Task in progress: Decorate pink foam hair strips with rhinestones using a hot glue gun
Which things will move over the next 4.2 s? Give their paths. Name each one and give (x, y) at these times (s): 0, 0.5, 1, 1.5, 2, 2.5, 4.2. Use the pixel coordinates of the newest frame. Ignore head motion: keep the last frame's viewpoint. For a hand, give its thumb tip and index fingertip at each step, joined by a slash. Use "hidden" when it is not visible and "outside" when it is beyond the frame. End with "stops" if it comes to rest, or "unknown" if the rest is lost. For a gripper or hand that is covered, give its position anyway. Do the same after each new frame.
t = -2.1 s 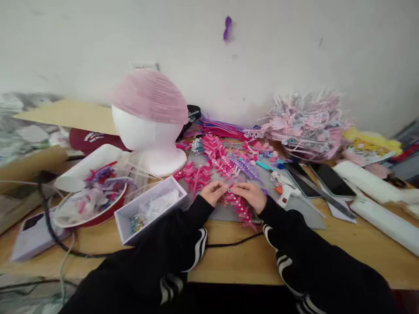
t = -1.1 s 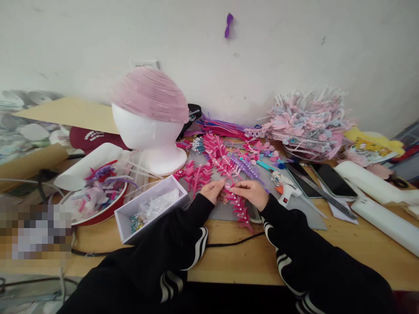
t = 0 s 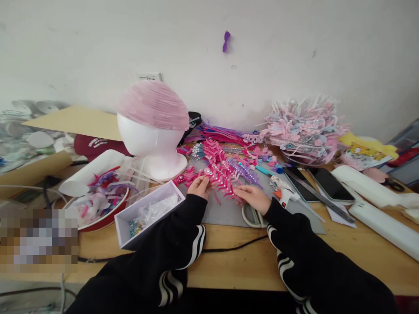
pink foam hair strip with rhinestones: (221, 183) (222, 179) (223, 174) (217, 171) (210, 165) (201, 158) (203, 160)
white-handled scissors: (249, 210) (249, 210) (249, 210) (249, 210) (257, 203) (254, 220) hidden
left hand: (211, 176)/(207, 179) (217, 175)/(215, 180) (230, 193)/(219, 181) (223, 186)/(212, 178) (218, 182)/(207, 172) (209, 175)/(199, 164) (211, 178)/(201, 170)
right hand: (232, 191)/(233, 196) (232, 193)/(233, 197) (225, 199)/(224, 203) (264, 205)/(268, 205) (249, 202)/(256, 209) (257, 202)/(242, 224) unknown

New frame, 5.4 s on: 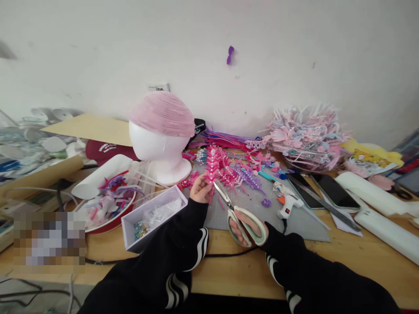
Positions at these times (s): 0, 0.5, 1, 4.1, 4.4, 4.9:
left hand: (212, 185)/(206, 176) (213, 188)/(209, 178) (214, 190)/(212, 179) (218, 187)/(213, 177) stops

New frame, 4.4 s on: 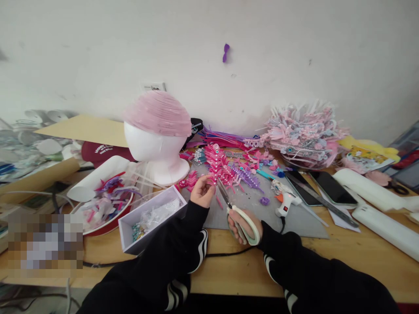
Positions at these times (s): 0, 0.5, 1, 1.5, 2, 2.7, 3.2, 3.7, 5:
pink foam hair strip with rhinestones: (215, 165) (216, 166) (216, 166) (215, 166) (211, 166) (213, 166) (211, 166) (216, 166) (237, 181)
white-handled scissors: (233, 209) (233, 209) (234, 210) (234, 210) (234, 209) (234, 211) (234, 210) (234, 210) (256, 190)
left hand: (216, 185)/(211, 177) (218, 187)/(214, 176) (218, 187)/(214, 177) (218, 186)/(212, 177) (216, 184)/(210, 177) (218, 186)/(212, 177) (215, 183)/(209, 178) (219, 188)/(216, 182) (236, 205)/(233, 199)
right hand: (227, 208)/(231, 225) (225, 209)/(231, 224) (222, 213)/(232, 226) (223, 212)/(233, 225) (224, 212)/(233, 224) (223, 217)/(233, 227) (224, 212)/(231, 225) (224, 215)/(232, 225) (242, 194)/(242, 193)

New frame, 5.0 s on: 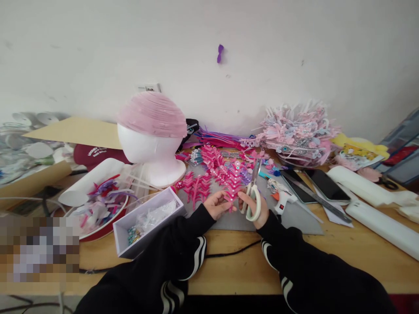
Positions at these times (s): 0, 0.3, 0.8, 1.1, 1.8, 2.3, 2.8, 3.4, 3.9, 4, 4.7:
pink foam hair strip with rhinestones: (233, 181) (236, 187) (226, 191) (213, 182) (213, 177) (215, 176) (213, 176) (214, 175) (214, 175) (211, 177) (205, 178)
white-handled scissors: (252, 189) (252, 190) (246, 199) (239, 198) (238, 201) (237, 202) (237, 202) (236, 202) (237, 201) (238, 200) (239, 206)
left hand: (232, 205)/(229, 198) (236, 210)/(233, 203) (230, 198)/(225, 197) (219, 187)/(213, 187) (212, 184)/(211, 180) (214, 185)/(212, 182) (212, 184)/(210, 181) (212, 185)/(211, 181) (213, 184)/(210, 182) (212, 183)/(210, 182) (204, 180)/(203, 180)
right hand: (239, 193)/(239, 193) (235, 199)/(241, 197) (232, 202)/(236, 203) (234, 207)/(241, 208) (234, 208)/(242, 212) (233, 206)/(241, 212) (233, 205)/(243, 211) (233, 206)/(242, 211) (233, 206)/(243, 213) (233, 206)/(243, 213) (241, 215)/(242, 206)

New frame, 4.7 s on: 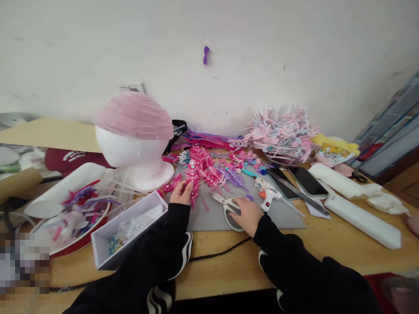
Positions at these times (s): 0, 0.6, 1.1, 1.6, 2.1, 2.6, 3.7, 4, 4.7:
pink foam hair strip with rhinestones: (192, 180) (196, 181) (196, 181) (196, 181) (197, 181) (197, 182) (202, 186) stops
white-handled scissors: (228, 206) (231, 210) (231, 210) (231, 210) (231, 210) (231, 210) (231, 210) (229, 208) (238, 193)
metal ruler: (303, 194) (303, 194) (292, 179) (293, 180) (300, 187) (319, 190) (316, 192) stops
left hand: (192, 182)/(191, 182) (196, 184)/(193, 184) (197, 184)/(194, 185) (198, 184)/(194, 185) (198, 185)/(194, 184) (197, 185)/(194, 184) (204, 189)/(198, 188) stops
right hand: (230, 214)/(230, 206) (275, 183)/(284, 174) (280, 185)/(291, 176) (285, 181)/(289, 173) (297, 195)/(299, 189) (318, 191)/(320, 187) (233, 215)/(237, 209) (232, 216)/(238, 211) (241, 187)/(230, 199)

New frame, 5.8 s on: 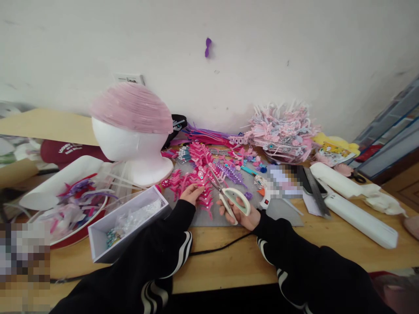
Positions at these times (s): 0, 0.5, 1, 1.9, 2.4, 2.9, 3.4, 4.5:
white-handled scissors: (225, 194) (225, 195) (228, 198) (230, 198) (236, 197) (234, 201) (234, 201) (238, 198)
right hand: (237, 197)/(218, 205) (233, 202)/(221, 205) (228, 210)/(225, 206) (227, 208)/(227, 207) (242, 194)/(233, 208) (239, 192)/(235, 214) (240, 191)/(235, 214) (240, 192)/(239, 209)

